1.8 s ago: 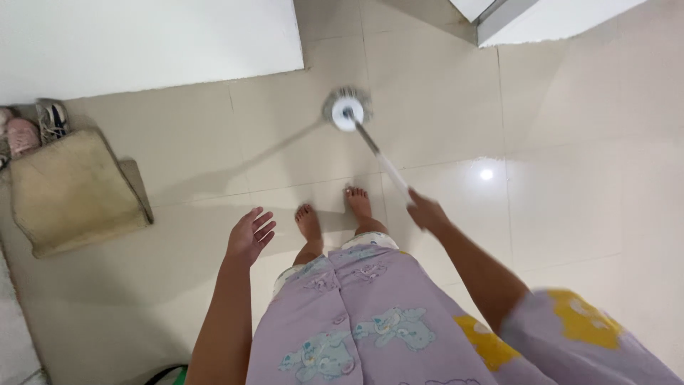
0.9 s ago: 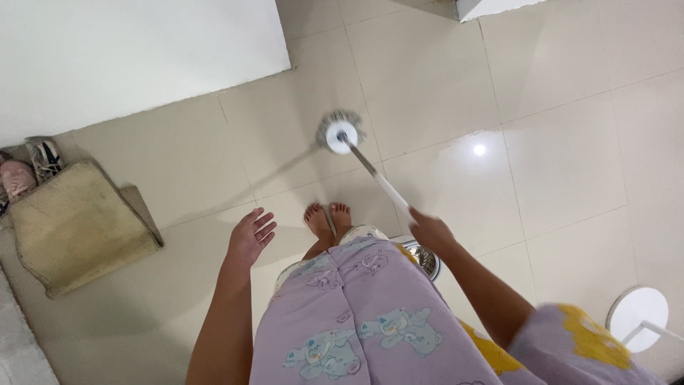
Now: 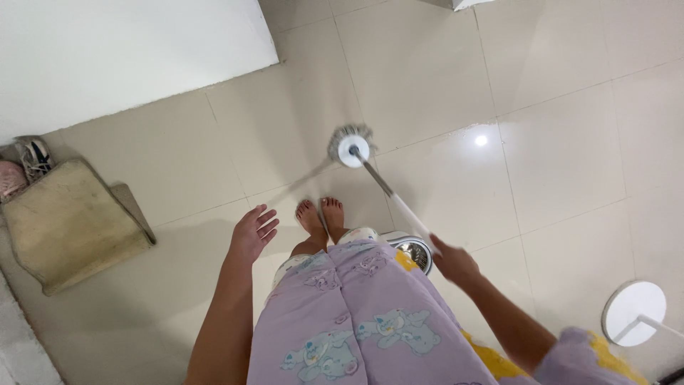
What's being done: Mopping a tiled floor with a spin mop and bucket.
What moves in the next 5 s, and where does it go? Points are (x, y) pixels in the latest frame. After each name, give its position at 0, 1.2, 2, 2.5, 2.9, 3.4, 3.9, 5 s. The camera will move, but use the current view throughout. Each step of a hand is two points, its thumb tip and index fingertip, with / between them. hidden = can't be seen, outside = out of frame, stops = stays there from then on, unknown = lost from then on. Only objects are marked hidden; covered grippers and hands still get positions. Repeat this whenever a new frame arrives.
spin mop with white and steel handle: (390, 194) (343, 160) (342, 172) (307, 65) (339, 131) (321, 71) (374, 156) (398, 197)
left hand: (258, 208)/(266, 207) (229, 217)/(239, 215) (197, 206)/(209, 207) (201, 211)/(211, 211) (220, 218)/(229, 216) (237, 215)/(245, 215) (239, 221)/(248, 220) (262, 223)/(269, 221)
right hand: (432, 254)/(432, 235) (375, 218)/(379, 198) (376, 235)/(380, 213) (329, 106)/(336, 99) (380, 192)/(383, 171) (348, 121)/(354, 104) (414, 221)/(415, 198) (449, 265)/(447, 241)

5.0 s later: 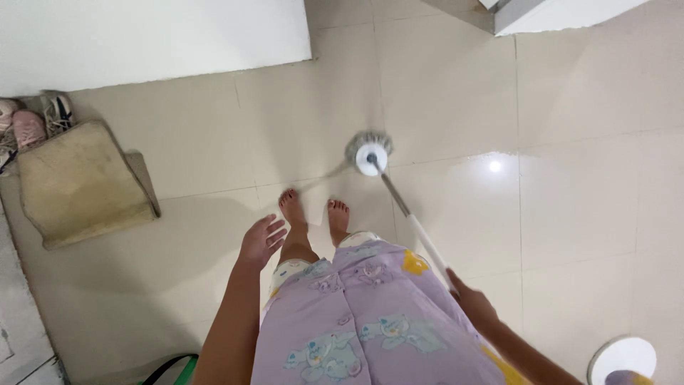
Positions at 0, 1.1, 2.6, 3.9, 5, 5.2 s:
spin mop with white and steel handle: (407, 214) (405, 223) (319, 132) (326, 146) (341, 104) (361, 136)
left hand: (268, 218)/(276, 217) (264, 224)/(271, 221) (204, 229)/(215, 227) (177, 220)/(188, 220) (209, 193)/(220, 192) (228, 194)/(238, 194)
right hand: (447, 291)/(449, 267) (444, 293)/(446, 271) (342, 185)/(350, 167) (351, 209)/(359, 190) (362, 161)/(371, 143) (394, 201)/(398, 181)

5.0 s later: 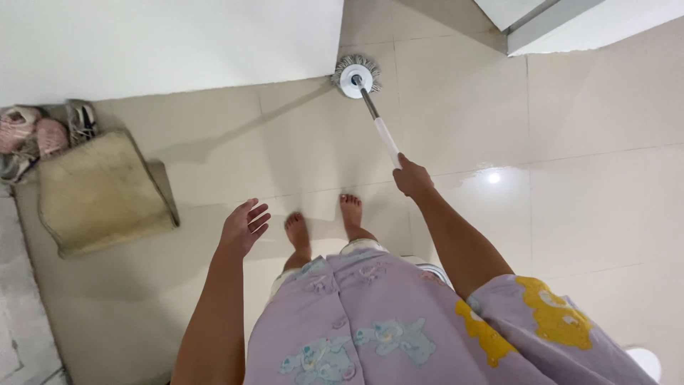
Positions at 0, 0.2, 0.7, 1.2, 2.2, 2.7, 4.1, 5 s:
spin mop with white and steel handle: (376, 118) (393, 148) (387, 112) (418, 162) (425, 177) (409, 152) (338, 146) (319, 170)
left hand: (249, 202)/(257, 201) (267, 203)/(273, 203) (272, 215)/(279, 212) (281, 216)/(288, 214) (285, 216)/(290, 214) (291, 212)/(297, 211) (222, 238)/(231, 236) (212, 231)/(221, 230)
right hand: (396, 172)/(402, 155) (426, 212)/(428, 191) (414, 162)/(419, 146) (457, 219)/(460, 201) (465, 249)/(468, 226) (437, 211)/(441, 193) (360, 200)/(367, 180) (342, 222)/(348, 204)

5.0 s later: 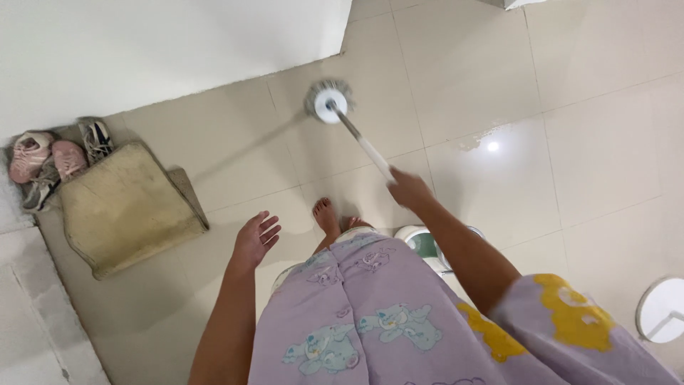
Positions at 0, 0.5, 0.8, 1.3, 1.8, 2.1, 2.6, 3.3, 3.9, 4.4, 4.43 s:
spin mop with white and steel handle: (358, 137) (355, 138) (386, 207) (368, 194) (326, 135) (352, 223) (296, 145) (333, 231) (284, 135) (328, 196) (330, 200)
left hand: (262, 214)/(268, 214) (267, 240)/(275, 238) (288, 252)/(293, 250) (269, 233)/(277, 232) (202, 214)/(211, 213) (202, 207)/(211, 208) (201, 206)/(209, 206) (200, 212)/(209, 212) (190, 221)/(200, 220) (192, 208)/(201, 208) (192, 207)/(202, 207)
right hand: (390, 184)/(390, 166) (386, 192)/(387, 170) (428, 276)/(427, 252) (401, 258)/(402, 231) (353, 194)/(354, 170) (398, 298)/(395, 271) (321, 202)/(324, 183) (372, 307)/(369, 282) (307, 194)/(313, 173) (364, 264)/(369, 241) (363, 267)/(368, 245)

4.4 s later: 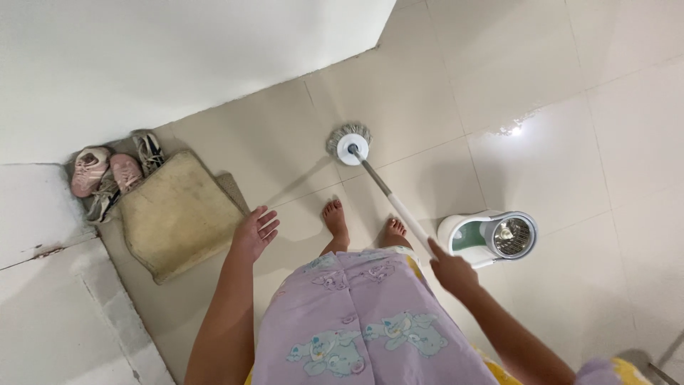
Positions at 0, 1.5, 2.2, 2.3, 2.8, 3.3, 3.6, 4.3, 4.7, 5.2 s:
spin mop with white and steel handle: (388, 194) (374, 140) (423, 216) (418, 207) (402, 105) (459, 196) (436, 134) (473, 175) (466, 151) (456, 98)
left hand: (260, 208)/(266, 208) (276, 212)/(282, 212) (275, 207)/(281, 207) (277, 204)/(284, 204) (288, 205)/(294, 205) (322, 188)/(327, 189) (330, 192)/(335, 191) (335, 203)/(338, 202) (342, 197)/(346, 197) (336, 208)/(339, 206)
right hand: (428, 258)/(430, 235) (403, 198)/(405, 179) (466, 290)/(466, 267) (455, 281)/(456, 260) (433, 157)/(434, 138) (510, 264)/(507, 241) (473, 188)/(473, 169) (531, 241)/(527, 218) (514, 207)/(514, 187) (501, 154)/(499, 135)

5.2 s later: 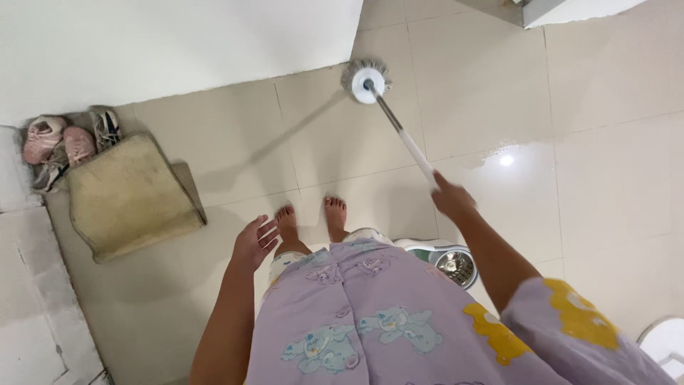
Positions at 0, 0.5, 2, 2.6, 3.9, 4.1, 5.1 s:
spin mop with white and steel handle: (399, 128) (430, 208) (280, 202) (256, 170) (294, 226) (295, 236) (292, 233)
left hand: (260, 218)/(267, 217) (266, 201)/(275, 200) (178, 253)/(190, 250) (138, 267)/(151, 263) (170, 278)/(183, 274) (183, 276)/(195, 271) (183, 301)/(194, 294)
right hand: (432, 191)/(435, 171) (464, 283)/(468, 260) (311, 258)/(317, 235) (296, 224)/(300, 203) (330, 286)/(332, 263) (329, 296)/(334, 273) (341, 302)/(337, 268)

